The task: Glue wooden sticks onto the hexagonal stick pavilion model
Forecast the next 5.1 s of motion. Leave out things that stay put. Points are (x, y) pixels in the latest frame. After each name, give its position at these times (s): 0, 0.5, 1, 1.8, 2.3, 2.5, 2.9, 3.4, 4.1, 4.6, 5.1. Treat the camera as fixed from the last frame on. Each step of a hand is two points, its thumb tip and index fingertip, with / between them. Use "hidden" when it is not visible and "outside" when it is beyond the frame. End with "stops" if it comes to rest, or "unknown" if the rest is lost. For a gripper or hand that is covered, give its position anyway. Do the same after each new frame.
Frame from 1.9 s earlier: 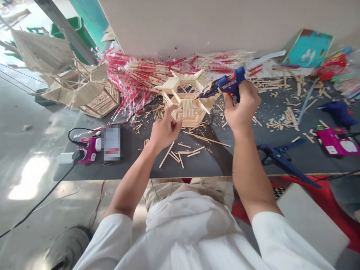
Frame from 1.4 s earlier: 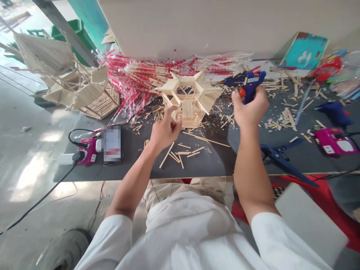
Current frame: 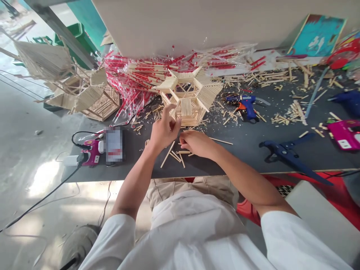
short wooden stick: (182, 144) (187, 132) (187, 122) (192, 114) (191, 110) stops
right hand: (183, 146)/(183, 145) (187, 135)/(187, 135) (186, 130)/(191, 126) (192, 120)/(189, 123) (190, 117)/(192, 121) (190, 116)/(191, 120) (190, 115)/(189, 120) (189, 114)/(190, 121) (190, 113)/(190, 119) (189, 112)/(190, 120) (208, 113)/(212, 103)

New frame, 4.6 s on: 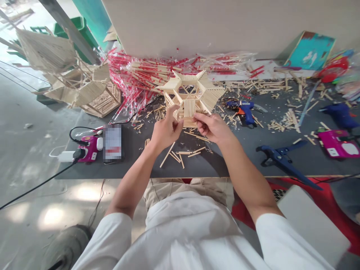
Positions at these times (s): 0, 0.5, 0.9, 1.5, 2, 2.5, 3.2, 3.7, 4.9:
right hand: (193, 113)/(193, 121) (212, 115)/(215, 106) (192, 119)/(195, 105) (193, 117)/(193, 106) (194, 117)/(193, 106) (196, 101)/(199, 97) (200, 86)/(202, 91) (224, 103)/(223, 107) (249, 94)/(253, 84)

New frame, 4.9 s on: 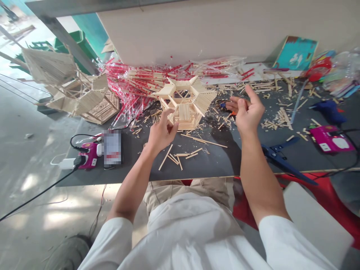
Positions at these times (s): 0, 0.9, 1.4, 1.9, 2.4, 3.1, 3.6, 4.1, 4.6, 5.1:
blue hot glue gun with orange trigger: (229, 106) (229, 106) (229, 106) (233, 105) (237, 107) (239, 107) (249, 92) (219, 75) (203, 77) (203, 80)
short wooden stick: (182, 154) (182, 154) (182, 154) (182, 154) (184, 153) (187, 145) (184, 135) (184, 130) stops
left hand: (176, 125)/(173, 112) (177, 125)/(174, 112) (177, 125)/(174, 112) (187, 149)/(179, 148) (184, 155)/(180, 151) (185, 147)/(182, 148) (186, 140)/(183, 141) (185, 134)/(184, 133) (183, 132)/(183, 128) (184, 132)/(183, 128)
right hand: (239, 96)/(243, 87) (235, 101)/(232, 89) (219, 106)/(222, 110) (231, 107)/(233, 99) (227, 113)/(242, 107) (228, 114)/(243, 111) (234, 101)/(244, 99) (213, 91)/(215, 80) (208, 91)/(203, 84) (208, 91)/(201, 83)

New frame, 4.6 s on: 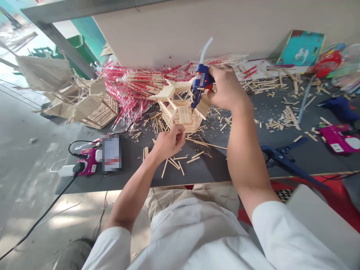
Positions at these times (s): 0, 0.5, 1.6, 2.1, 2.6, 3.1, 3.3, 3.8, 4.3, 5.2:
blue hot glue gun with orange trigger: (200, 83) (200, 84) (200, 86) (200, 85) (203, 82) (207, 73) (206, 74) (205, 75) (205, 75) (217, 63)
right hand: (208, 93)/(202, 85) (207, 93)/(200, 85) (200, 98)/(194, 85) (200, 98)/(195, 87) (204, 93)/(199, 83) (204, 83)/(205, 71) (203, 84)/(203, 72) (199, 81)/(204, 76) (201, 81)/(205, 76) (210, 74)/(217, 61)

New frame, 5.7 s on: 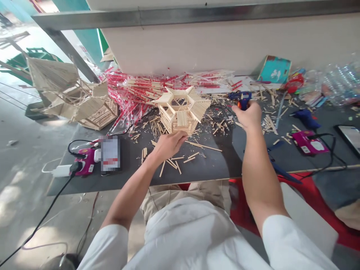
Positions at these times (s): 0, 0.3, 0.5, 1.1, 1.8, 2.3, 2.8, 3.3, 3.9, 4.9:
blue hot glue gun with orange trigger: (241, 97) (235, 110) (235, 112) stops
short wooden stick: hidden (189, 139) (190, 137) (191, 135) (192, 121) (191, 119) stops
left hand: (186, 138)/(187, 137) (188, 139)/(190, 139) (190, 139)/(188, 139) (189, 136)/(186, 136) (188, 136)/(187, 137) (187, 138)/(188, 139) (187, 139)/(188, 137) (188, 139)/(188, 138) (188, 139)/(189, 138) (184, 119)/(184, 117)
right hand: (233, 107)/(239, 105) (228, 116)/(237, 114) (236, 111)/(241, 107) (186, 142)/(184, 147) (191, 124)/(188, 132) (190, 122)/(187, 130) (189, 120)/(187, 129) (189, 119)/(188, 129) (188, 118)/(188, 128) (188, 129)/(189, 134)

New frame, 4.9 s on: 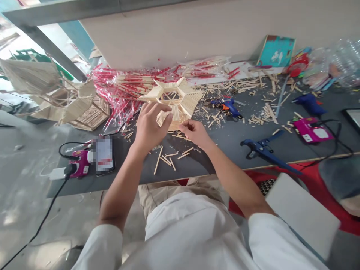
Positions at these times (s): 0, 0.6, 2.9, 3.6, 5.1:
short wooden stick: (166, 160) (166, 160) (166, 160) (164, 160) (189, 114)
left hand: (170, 115)/(171, 112) (181, 107)/(177, 106) (108, 70)/(121, 87) (143, 84)/(139, 90) (187, 121)/(190, 103)
right hand: (178, 125)/(181, 130) (179, 125)/(181, 125) (135, 168)/(125, 162) (167, 163)/(170, 163) (190, 116)/(192, 118)

